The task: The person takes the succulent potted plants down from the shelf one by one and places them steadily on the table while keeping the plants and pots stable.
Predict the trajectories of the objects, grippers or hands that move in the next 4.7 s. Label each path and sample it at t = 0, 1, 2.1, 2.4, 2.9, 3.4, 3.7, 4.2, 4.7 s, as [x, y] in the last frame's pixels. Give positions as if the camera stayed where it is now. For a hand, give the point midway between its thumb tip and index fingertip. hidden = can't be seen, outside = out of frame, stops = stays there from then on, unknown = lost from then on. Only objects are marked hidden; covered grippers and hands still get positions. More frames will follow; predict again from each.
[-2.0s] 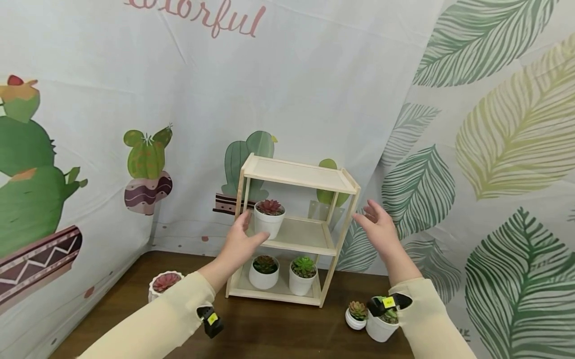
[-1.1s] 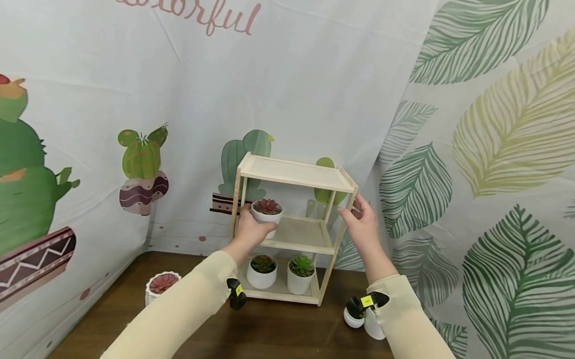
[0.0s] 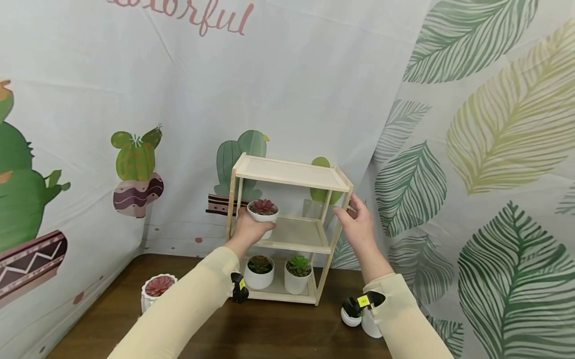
red succulent in smooth white pot: [262, 214] [265, 213] [264, 222] [257, 225] [246, 230] [228, 234] [219, 234] [210, 242] [206, 260]
left hand: [254, 213] [258, 211] [257, 218] [250, 221] [239, 227] [222, 232] [214, 232] [205, 240] [199, 258]

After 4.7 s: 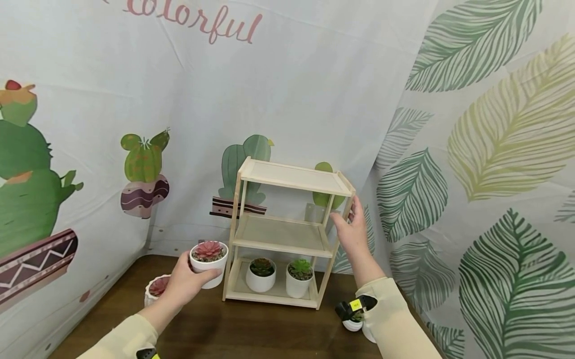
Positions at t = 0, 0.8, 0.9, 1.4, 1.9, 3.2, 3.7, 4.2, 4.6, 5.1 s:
red succulent in smooth white pot: [209, 261] [201, 285] [200, 286] [196, 287] [193, 286] [197, 294] [195, 295] [195, 298] [196, 297] [199, 301]
left hand: [203, 259] [196, 281] [195, 282] [191, 284] [188, 283] [192, 292] [192, 294] [192, 296] [186, 299] [180, 293]
right hand: [336, 201] [336, 201] [336, 201] [336, 202] [335, 202] [336, 203] [336, 202] [336, 204] [335, 208] [334, 223]

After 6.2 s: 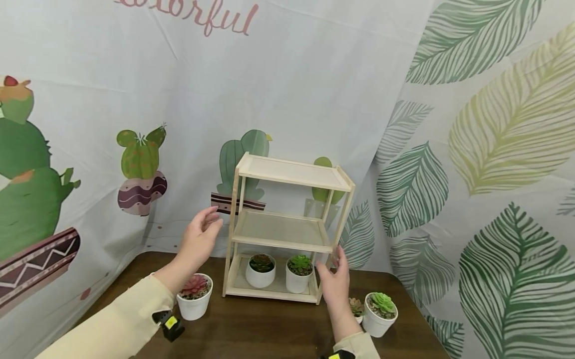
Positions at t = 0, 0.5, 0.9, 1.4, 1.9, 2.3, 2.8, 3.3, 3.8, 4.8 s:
left hand: [214, 212] [225, 195] [231, 192] [234, 193] stops
right hand: [323, 251] [302, 275] [296, 276] [295, 273] [294, 272] [293, 273] [293, 274] [293, 273] [293, 272] [288, 273]

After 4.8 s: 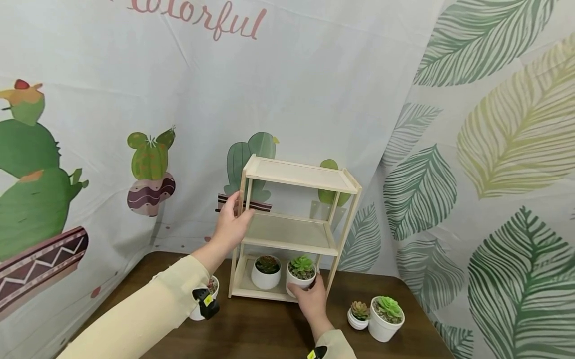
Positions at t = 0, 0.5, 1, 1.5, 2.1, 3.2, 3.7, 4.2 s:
bright green succulent in tapered white pot: [301, 276] [294, 284] [295, 287] [321, 280] [362, 289] [371, 325] [372, 329] [371, 331]
right hand: [294, 275] [285, 284] [286, 287] [312, 282] [351, 288] [362, 326] [364, 331] [363, 333]

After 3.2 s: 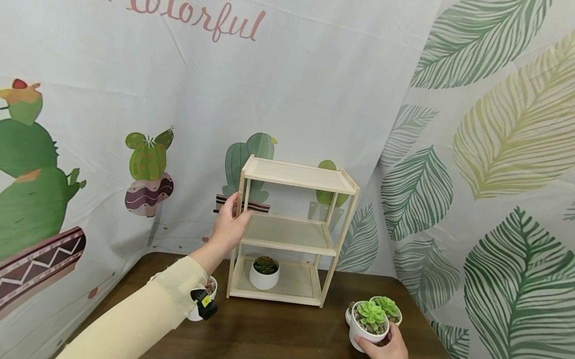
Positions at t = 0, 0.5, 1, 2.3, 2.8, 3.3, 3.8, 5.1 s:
bright green succulent in tapered white pot: [368, 325] [370, 329] [369, 331] [370, 335] [370, 335] [361, 336] stops
left hand: [240, 198] [240, 199] [240, 199] [240, 199] [233, 211] [219, 243] [234, 268] [258, 269]
right hand: [360, 326] [362, 331] [360, 333] [358, 336] [372, 329] [368, 283] [359, 232] [341, 211]

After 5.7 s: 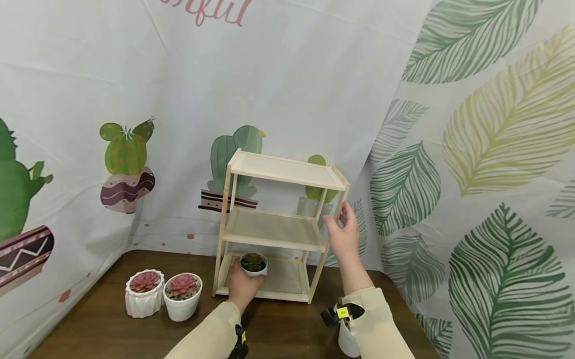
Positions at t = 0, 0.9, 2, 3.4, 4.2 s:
dark green-brown succulent in round white pot: [253, 267] [255, 264] [244, 269] [147, 308] [147, 320]
left hand: [247, 265] [250, 261] [237, 263] [139, 302] [139, 313]

